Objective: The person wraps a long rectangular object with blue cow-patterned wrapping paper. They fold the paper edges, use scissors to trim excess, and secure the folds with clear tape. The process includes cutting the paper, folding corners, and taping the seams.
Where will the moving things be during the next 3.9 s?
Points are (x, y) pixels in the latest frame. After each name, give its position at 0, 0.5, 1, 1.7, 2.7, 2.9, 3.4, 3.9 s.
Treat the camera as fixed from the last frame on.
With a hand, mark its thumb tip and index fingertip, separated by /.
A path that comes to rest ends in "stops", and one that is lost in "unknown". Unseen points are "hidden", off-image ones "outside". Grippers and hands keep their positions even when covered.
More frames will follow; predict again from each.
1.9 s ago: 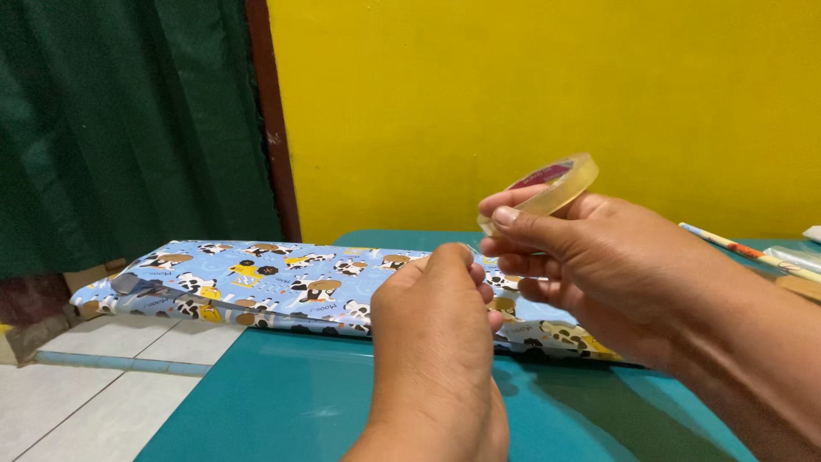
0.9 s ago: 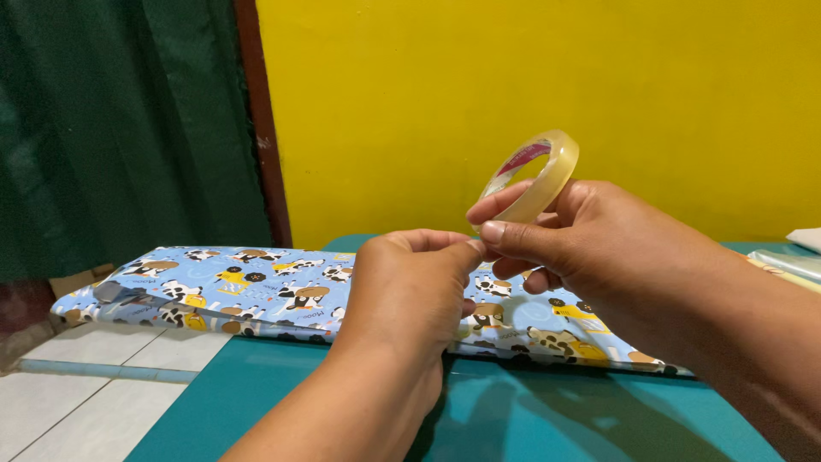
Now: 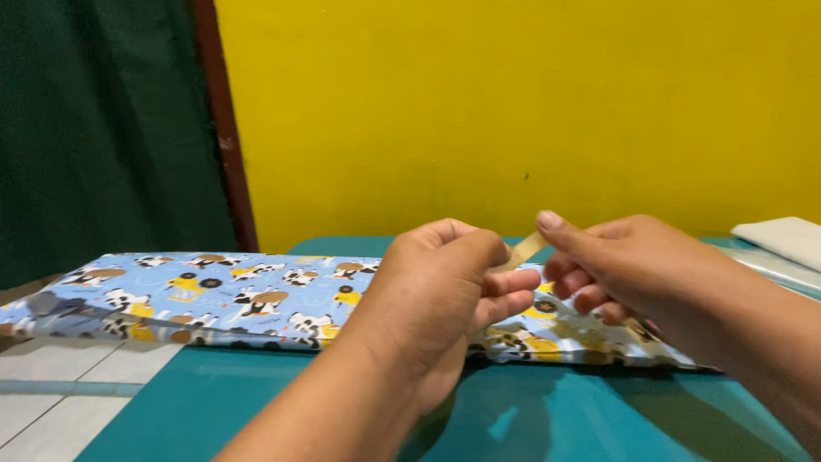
roll of clear tape: (520, 254) (514, 247) (502, 239) (535, 255) (624, 240) (664, 251) (675, 265) (686, 311)
black and orange scissors: hidden (630, 324) (611, 299) (597, 301) (725, 335) (722, 345) stops
small piece of clear tape: hidden hidden hidden hidden (578, 229) (626, 247) (637, 271) (598, 257)
left hand: (497, 241)/(495, 251) (462, 215)/(471, 229) (437, 222)/(452, 239) (453, 237)/(466, 253) (561, 222)/(565, 238) (609, 246)/(609, 253) (619, 259)/(612, 271) (577, 257)/(579, 269)
right hand: (554, 225)/(555, 283) (653, 349)/(652, 324) (642, 309)/(613, 290) (626, 272)/(573, 332) (732, 353)/(780, 360) (726, 329)/(745, 339) (732, 264)/(711, 276) (671, 237)/(663, 264)

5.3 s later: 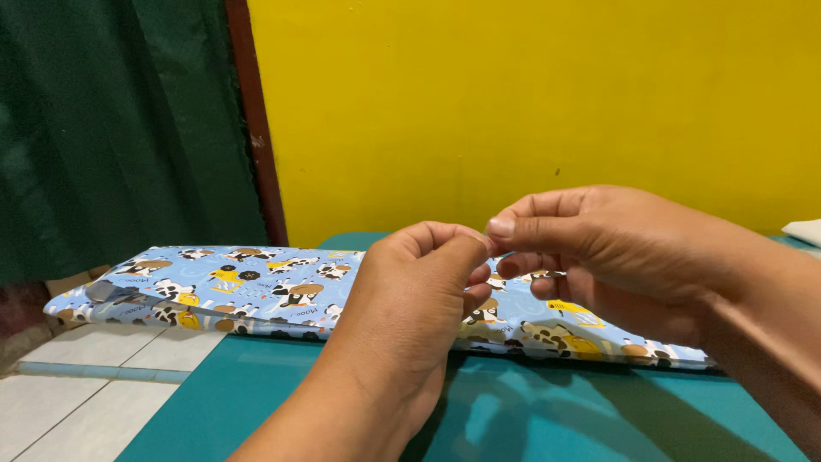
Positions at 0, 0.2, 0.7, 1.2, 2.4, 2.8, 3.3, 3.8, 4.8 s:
long package in blue cow-patterned paper: (328, 294) (328, 294) (328, 294) (328, 294) (328, 294) (328, 294) (328, 294) (328, 294) (358, 298)
small piece of clear tape: (490, 243) (490, 245) (469, 246) (461, 300) (456, 317) (457, 319) (455, 324) (453, 329) hidden
left hand: (483, 237)/(491, 250) (482, 242)/(489, 258) (438, 253)/(459, 270) (400, 320)/(417, 288) (403, 348)/(439, 316) (419, 367)/(456, 351) (427, 374)/(463, 354) (434, 372)/(464, 357) (376, 316)/(379, 336)
right hand: (503, 224)/(495, 244) (505, 214)/(502, 245) (483, 230)/(489, 241) (454, 288)/(463, 307) (444, 300)/(463, 324) (445, 298)/(465, 320) (443, 305)/(467, 325) (444, 317)/(473, 324) (500, 261)/(506, 271)

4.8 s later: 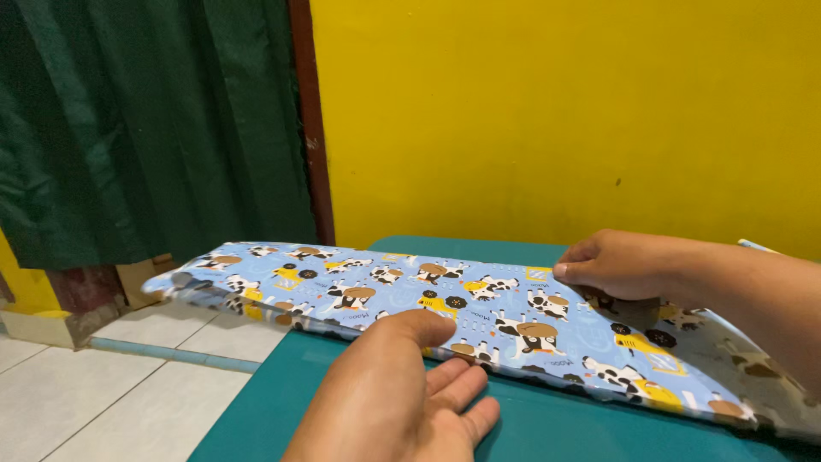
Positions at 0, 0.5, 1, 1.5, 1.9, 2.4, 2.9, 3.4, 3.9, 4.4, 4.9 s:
long package in blue cow-patterned paper: (410, 303) (485, 294) (449, 314) (413, 319) (429, 352) (441, 373) (426, 379) (437, 376) (433, 367) (435, 366) (439, 379)
left hand: (434, 324)/(432, 344) (443, 263)/(442, 266) (365, 285)/(348, 259) (428, 318)/(415, 284) outside/(514, 420) outside/(503, 442) outside/(413, 447) outside/(502, 447) outside/(507, 443) outside outside
right hand: (556, 273)/(561, 283) (577, 242)/(570, 251) (580, 339)/(556, 315) (520, 367)/(485, 318) (581, 382)/(523, 331) outside/(510, 410) (610, 426)/(538, 402) (617, 414)/(589, 370) (624, 390)/(582, 340) (561, 376)/(570, 354) (605, 387)/(546, 355)

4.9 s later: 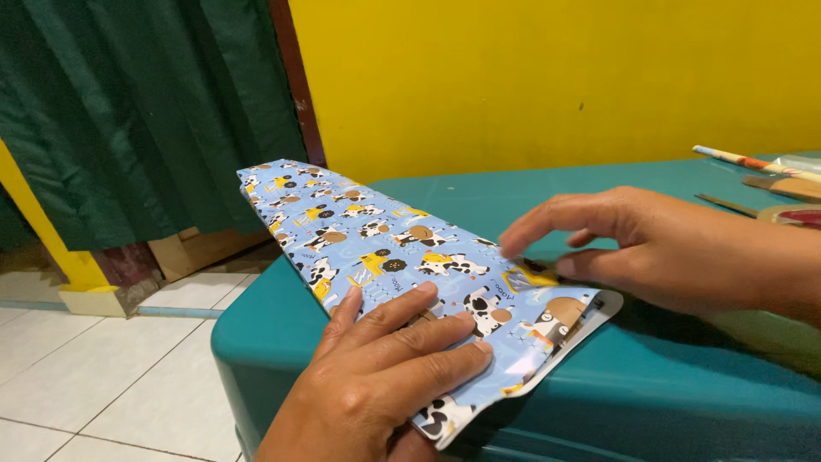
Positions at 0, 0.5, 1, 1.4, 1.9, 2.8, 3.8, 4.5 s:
long package in blue cow-patterned paper: (382, 254) (381, 251) (388, 250) (389, 244) (379, 253) (361, 242) (360, 242) (370, 234)
left hand: (414, 417)/(479, 355) (418, 422)/(477, 357) (427, 411)/(480, 350) (437, 389)/(459, 330) (418, 409)/(430, 359) (370, 317)/(356, 338) (525, 372)/(495, 276) (438, 347)/(402, 280)
right hand: (559, 273)/(509, 255) (536, 292)/(481, 252) (616, 357)/(558, 287) (593, 384)/(526, 292) (588, 299)/(547, 286) (510, 242)/(506, 253) (489, 256)/(511, 266) (483, 252)/(497, 234)

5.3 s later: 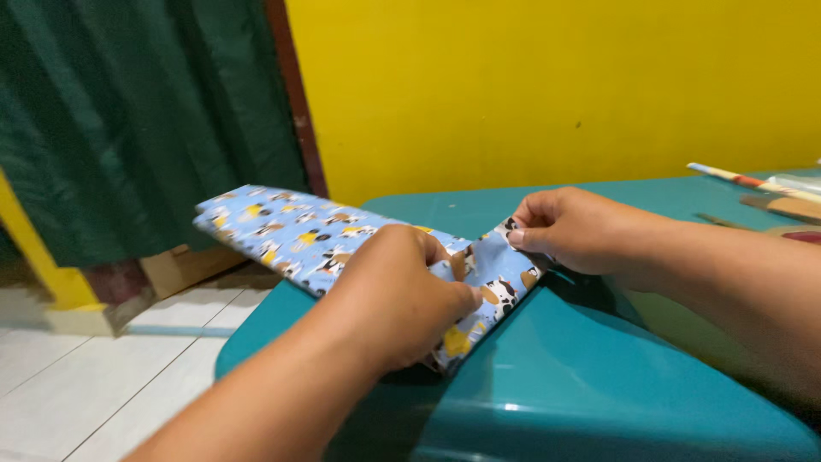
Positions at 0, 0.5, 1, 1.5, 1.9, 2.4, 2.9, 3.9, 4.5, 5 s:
long package in blue cow-patterned paper: (353, 246) (345, 258) (354, 255) (364, 263) (372, 261) (373, 259) (370, 261) (359, 263) (378, 257) (385, 255)
roll of clear tape: (795, 236) (795, 236) (795, 236) (795, 236) (795, 236) outside outside (668, 265) stops
black and orange scissors: (750, 230) (750, 230) (750, 230) (750, 230) (750, 230) outside outside (811, 266) (774, 247) (769, 322)
left hand: (474, 301)/(453, 293) (581, 317)/(584, 298) (600, 334)/(573, 313) (593, 284)/(572, 279) (620, 291)/(592, 294) (634, 319)/(598, 271) (643, 326)/(607, 315) (616, 350)/(593, 272) (512, 386)/(522, 333) (536, 381)/(519, 336)
right hand: (509, 238)/(516, 245) (605, 199)/(607, 210) (643, 246)/(649, 238) (820, 270)/outside outside outside outside (779, 279)/(789, 270) (797, 258)/(762, 249) (755, 353)/(708, 304)

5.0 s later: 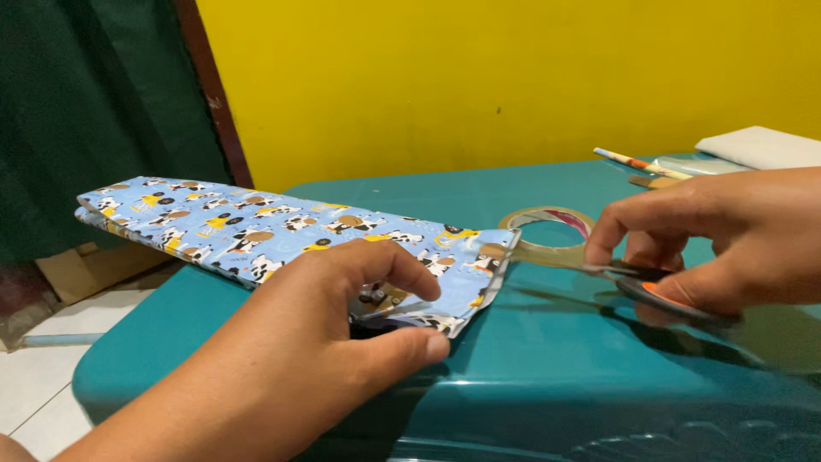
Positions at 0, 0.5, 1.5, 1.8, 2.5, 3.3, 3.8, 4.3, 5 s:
long package in blue cow-patterned paper: (289, 239) (292, 237) (298, 232) (295, 232) (297, 230) (300, 229) (299, 229) (302, 228) (299, 235)
black and orange scissors: (613, 276) (622, 314) (558, 327) (557, 327) (559, 336) (544, 344) (528, 346) (528, 345) (633, 292)
left hand: (439, 351)/(430, 311) (415, 323)/(404, 316) (369, 309)/(392, 305) (372, 303)/(398, 302) (369, 293)/(402, 285) (364, 300)/(398, 284) (367, 298)/(406, 285) (366, 298)/(408, 282) (507, 265)/(466, 205)
right hand: (641, 310)/(608, 270) (663, 345)/(621, 307) (601, 359)/(565, 326) (600, 358)/(572, 325) (589, 367)/(575, 335) (564, 374)/(557, 348) (550, 377)/(549, 353) (541, 376)/(540, 357) (656, 322)/(642, 299)

